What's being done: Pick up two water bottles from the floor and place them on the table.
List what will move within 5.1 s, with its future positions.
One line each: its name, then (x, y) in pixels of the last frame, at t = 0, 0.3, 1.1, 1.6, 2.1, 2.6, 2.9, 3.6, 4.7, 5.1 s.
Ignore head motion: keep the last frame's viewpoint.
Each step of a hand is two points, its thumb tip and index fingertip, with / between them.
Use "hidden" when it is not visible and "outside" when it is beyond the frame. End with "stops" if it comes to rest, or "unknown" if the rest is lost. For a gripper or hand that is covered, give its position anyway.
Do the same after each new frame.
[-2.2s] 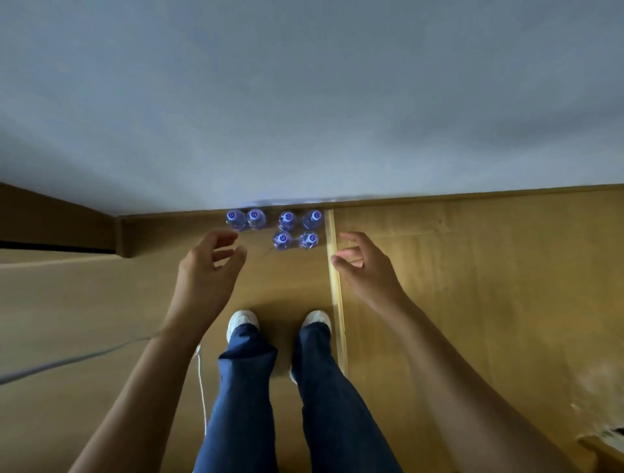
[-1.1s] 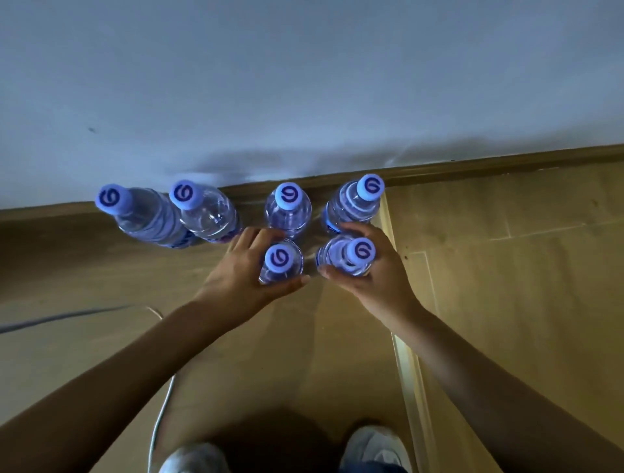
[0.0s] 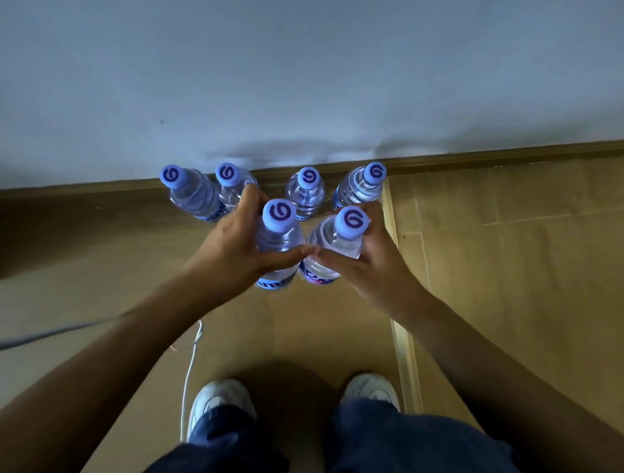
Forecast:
right hand: (318, 254)/(338, 222) (329, 241)/(373, 150) unknown

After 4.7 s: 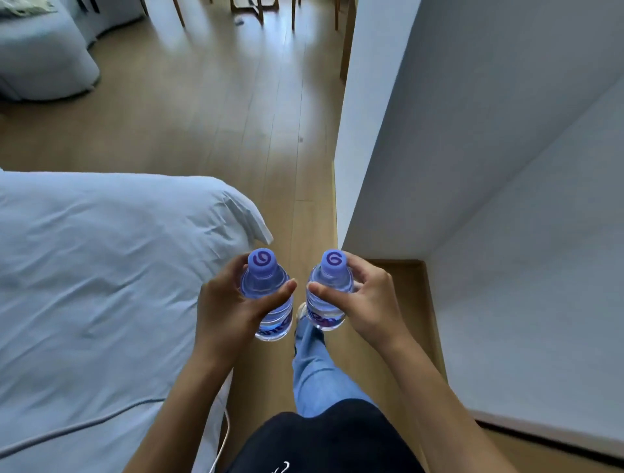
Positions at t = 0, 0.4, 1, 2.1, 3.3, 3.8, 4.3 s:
clear water bottle with blue cap: (267, 295) (259, 101) outside outside outside outside outside
clear water bottle with blue cap: (330, 291) (300, 139) (286, 38) outside outside outside outside
left hand: (295, 286)/(273, 267) (277, 95)/(263, 85) outside outside outside outside outside
right hand: (310, 285)/(321, 260) (283, 104)/(291, 96) outside outside outside outside outside

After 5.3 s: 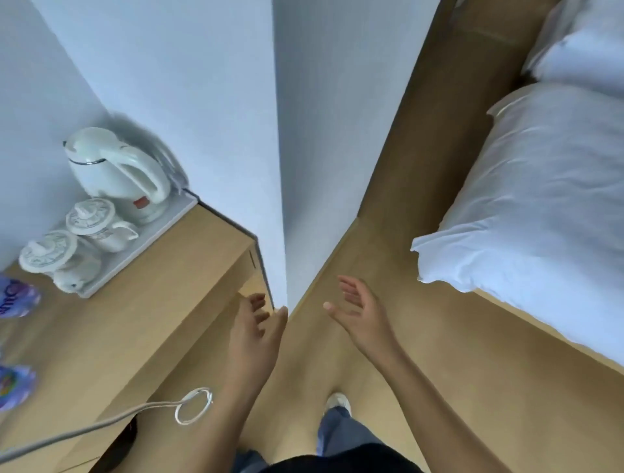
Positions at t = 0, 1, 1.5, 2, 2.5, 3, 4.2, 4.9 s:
left hand: (282, 307)/(264, 292) (510, 116)/(494, 112) (523, 55)/(511, 53) (548, 8)/(539, 8) outside outside outside outside
right hand: (324, 303)/(337, 275) (525, 131)/(533, 127) (536, 71)/(541, 70) (562, 20)/(564, 21) outside outside outside outside

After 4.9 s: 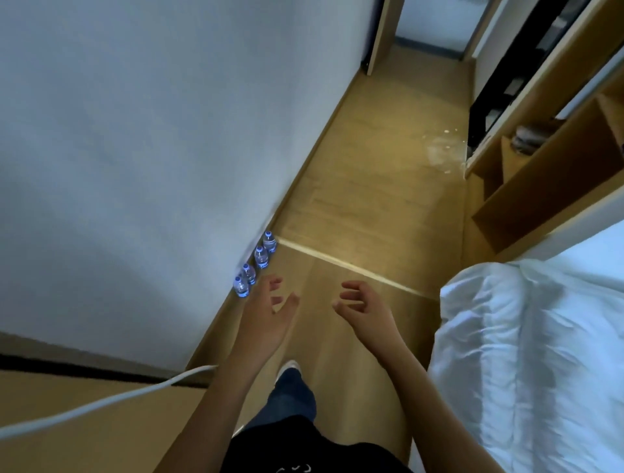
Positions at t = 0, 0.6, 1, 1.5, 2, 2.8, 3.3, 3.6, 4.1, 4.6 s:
clear water bottle with blue cap: (261, 257) (261, 257) (261, 257) (261, 257) (261, 257) (261, 254) (263, 253) (260, 244) (245, 230) (252, 336)
clear water bottle with blue cap: (269, 242) (269, 242) (269, 242) (269, 242) (269, 242) (270, 239) (271, 236) (266, 225) (246, 204) (233, 286)
left hand: (294, 291)/(282, 274) (283, 150)/(269, 153) (263, 132)/(251, 138) (262, 177)/(254, 183) (269, 228)/(262, 231) (269, 242)/(260, 242) (266, 241)/(259, 241) (264, 228)/(255, 230) (247, 192)/(236, 210) (246, 289)/(231, 311)
right hand: (333, 298)/(341, 282) (310, 160)/(311, 153) (287, 122)/(282, 119) (277, 161)/(271, 159) (280, 216)/(274, 211) (271, 241)/(266, 236) (272, 237)/(268, 233) (268, 225)/(259, 218) (250, 196)/(232, 195) (245, 278)/(213, 285)

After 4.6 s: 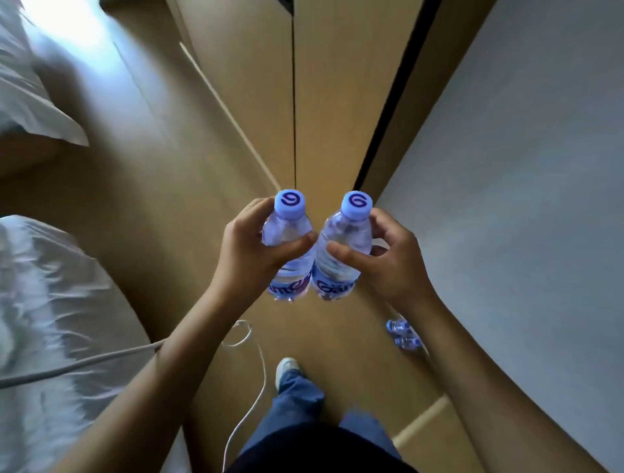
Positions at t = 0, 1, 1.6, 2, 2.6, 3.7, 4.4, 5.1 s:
clear water bottle with blue cap: (289, 246) outside outside outside outside outside outside outside
clear water bottle with blue cap: (342, 246) outside outside outside outside outside outside outside
left hand: (313, 236)/(300, 212) outside outside outside outside outside outside outside
right hand: (329, 245)/(343, 217) outside outside outside outside outside outside outside

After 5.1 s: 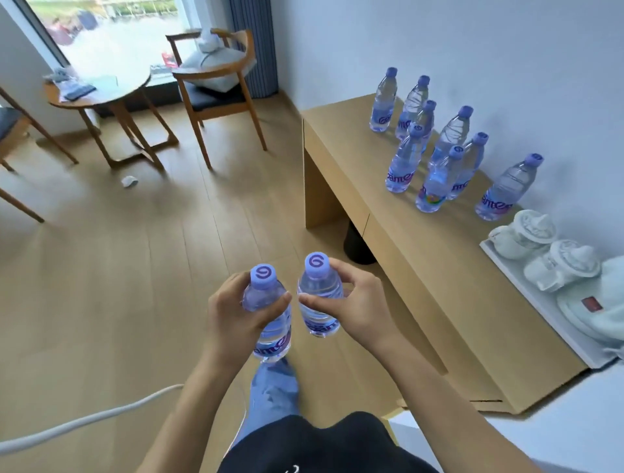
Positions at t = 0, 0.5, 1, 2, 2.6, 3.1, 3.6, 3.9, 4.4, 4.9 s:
clear water bottle with blue cap: (267, 313) (268, 134) (326, 76) (364, 78) (361, 67) (353, 66) hidden hidden hidden hidden
clear water bottle with blue cap: (320, 295) (308, 139) (354, 86) (389, 95) (384, 95) (384, 95) hidden hidden hidden hidden
left hand: (289, 297)/(275, 285) (287, 139)/(279, 126) (339, 85)/(335, 71) (370, 95)/(371, 82) (366, 84)/(373, 71) (365, 112)/(380, 102) (368, 254)/(396, 255) (369, 397)/(405, 411) outside unknown
right hand: (299, 297)/(311, 267) (296, 142)/(310, 133) (345, 86)/(357, 91) (381, 104)/(398, 95) (372, 105)/(398, 108) (367, 137)/(390, 146) (370, 279)/(390, 317) (357, 442)/outside outside unknown

